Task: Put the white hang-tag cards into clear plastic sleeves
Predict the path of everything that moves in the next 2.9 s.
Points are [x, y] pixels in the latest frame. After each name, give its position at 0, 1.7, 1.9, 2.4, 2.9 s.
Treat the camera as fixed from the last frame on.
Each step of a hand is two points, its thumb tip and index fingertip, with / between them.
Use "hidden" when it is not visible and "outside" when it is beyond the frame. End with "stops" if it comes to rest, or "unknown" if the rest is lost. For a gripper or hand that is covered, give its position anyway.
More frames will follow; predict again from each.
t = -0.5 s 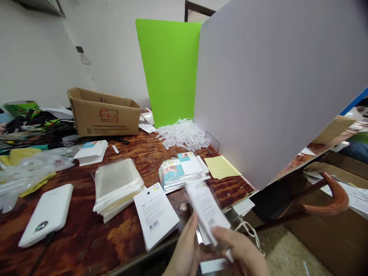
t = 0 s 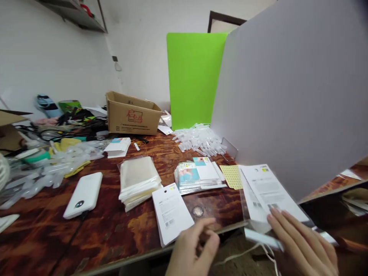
sleeved teal and white card: [271, 195] [229, 189] [229, 189] [229, 189] hidden
white hang-tag card: [172, 212] [149, 232] [167, 226] [215, 202] [242, 189]
clear plastic sleeve: [138, 175] [148, 214] [166, 223] [216, 203] [243, 192]
left hand: [216, 232]/[217, 224] [145, 226]/[164, 212] [161, 237]/[175, 226] [198, 244]/[222, 234] [125, 176]/[119, 178]
right hand: [273, 236]/[266, 213] outside/[159, 246] [176, 259]/[175, 237] unknown

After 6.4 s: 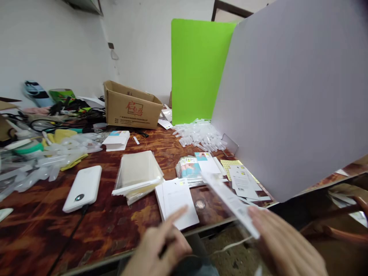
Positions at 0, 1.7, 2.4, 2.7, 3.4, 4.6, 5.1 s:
clear plastic sleeve: [231, 204] [230, 196] [230, 196] [230, 196] hidden hidden hidden
white hang-tag card: [179, 202] [165, 242] [166, 237] [166, 216] [232, 194] stops
clear plastic sleeve: [136, 170] [164, 185] [167, 232] [169, 229] [233, 197] stops
white hang-tag card: hidden hidden hidden hidden [179, 203] [153, 216] [141, 214]
clear plastic sleeve: hidden [125, 176] [125, 176] [125, 176] [138, 169] [116, 162] [111, 172]
left hand: [174, 214]/[174, 200] [145, 199]/[162, 186] [153, 236]/[167, 222] [162, 242]/[177, 221] [127, 175]/[118, 175] [110, 172]/[111, 161] [99, 173]/[112, 166]
right hand: [264, 249]/[248, 221] outside/[169, 270] outside/[174, 248] [195, 266]/[178, 244] [212, 218]/[215, 192] [172, 241]/[159, 235] [155, 236]/[145, 230]

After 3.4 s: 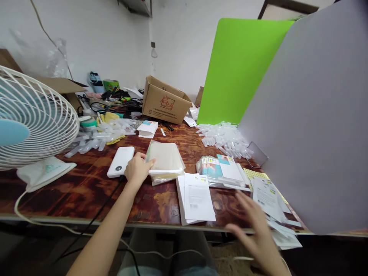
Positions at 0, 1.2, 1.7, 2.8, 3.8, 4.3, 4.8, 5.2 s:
white hang-tag card: [198, 197] [179, 199] [169, 194] [187, 198] [277, 204] stops
clear plastic sleeve: [164, 156] [152, 146] [149, 153] [186, 207] [278, 208] stops
white hang-tag card: hidden hidden hidden hidden [198, 200] [195, 210] [189, 234] [193, 218]
clear plastic sleeve: hidden hidden hidden [158, 154] [150, 143] [156, 163] [168, 162] [192, 200]
left hand: [154, 160]/[147, 158] [146, 153]/[146, 145] [140, 151]/[148, 148] [171, 225]/[178, 205] [145, 145]/[142, 149] [158, 165]/[160, 158] [160, 171]/[173, 166] [185, 208]/[197, 201]
right hand: [230, 221]/[237, 196] [196, 225]/[185, 216] [182, 215]/[174, 207] [198, 230]/[192, 217] [211, 216]/[201, 204] [207, 227]/[199, 214] [208, 265]/[201, 253] [213, 250]/[199, 231]

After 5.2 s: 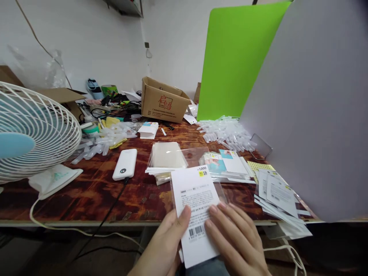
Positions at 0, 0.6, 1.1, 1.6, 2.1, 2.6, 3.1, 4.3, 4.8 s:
white hang-tag card: [197, 213] [209, 217] [295, 186] [276, 191] [276, 191] [276, 191] [276, 191] hidden hidden
clear plastic sleeve: [194, 195] [208, 223] [294, 191] [277, 195] [277, 195] [277, 195] [277, 195] hidden hidden
white hang-tag card: hidden hidden [201, 195] [200, 196] [213, 201] [181, 224] [186, 227] hidden [273, 193]
clear plastic sleeve: [167, 156] [167, 156] [167, 156] [167, 156] [164, 154] [160, 164] [188, 195] hidden [275, 197]
left hand: [188, 204]/[200, 197] [202, 239]/[216, 229] [193, 170]/[194, 169] [158, 159]/[149, 158] [151, 156]/[148, 160] [151, 159]/[153, 165] [174, 191]/[184, 181] [157, 157]/[150, 158] [151, 156]/[152, 157]
right hand: [219, 243]/[203, 226] [206, 266]/[205, 222] [295, 216]/[290, 205] [208, 219]/[209, 193] [225, 219]/[217, 211] [209, 247]/[195, 239] [205, 252]/[196, 252] unknown

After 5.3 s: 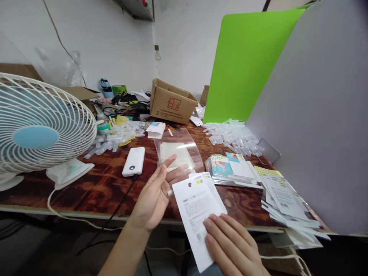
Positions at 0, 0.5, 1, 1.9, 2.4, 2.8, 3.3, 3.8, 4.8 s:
white hang-tag card: [200, 220] [201, 218] [211, 226] [221, 205] [286, 199] [282, 196] stops
clear plastic sleeve: [178, 159] [190, 172] [211, 228] [219, 220] [288, 203] [283, 200] stops
white hang-tag card: hidden hidden hidden hidden [206, 196] [210, 204] [212, 220] [218, 214] [213, 201]
clear plastic sleeve: hidden hidden [174, 158] [174, 158] [172, 157] [173, 153] [180, 161] [166, 166] [211, 208]
left hand: [168, 164]/[175, 156] [179, 180]/[186, 172] [192, 215]/[198, 208] [217, 221]/[224, 213] [166, 156]/[158, 153] [163, 154]/[160, 156] [178, 165]/[178, 161] [165, 163]/[164, 160] [205, 221]/[208, 201]
right hand: [222, 258]/[206, 245] [215, 254]/[201, 241] [216, 242]/[209, 221] [235, 238]/[225, 224] [278, 218]/[277, 205] [217, 222]/[207, 210] [216, 255]/[206, 243] [226, 245]/[212, 229] [212, 233]/[212, 211]

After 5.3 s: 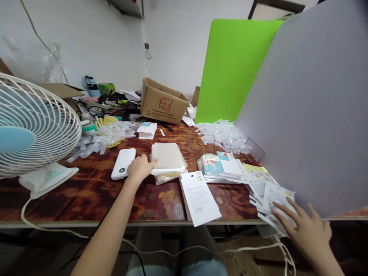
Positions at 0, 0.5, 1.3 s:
white hang-tag card: [241, 199] [277, 201] [277, 201]
clear plastic sleeve: [246, 205] [278, 205] [278, 205]
white hang-tag card: [202, 203] [209, 205] [192, 199]
clear plastic sleeve: [167, 157] [162, 150] [194, 186]
left hand: [157, 157]/[150, 158] [152, 154]/[150, 156] [189, 199]/[194, 187]

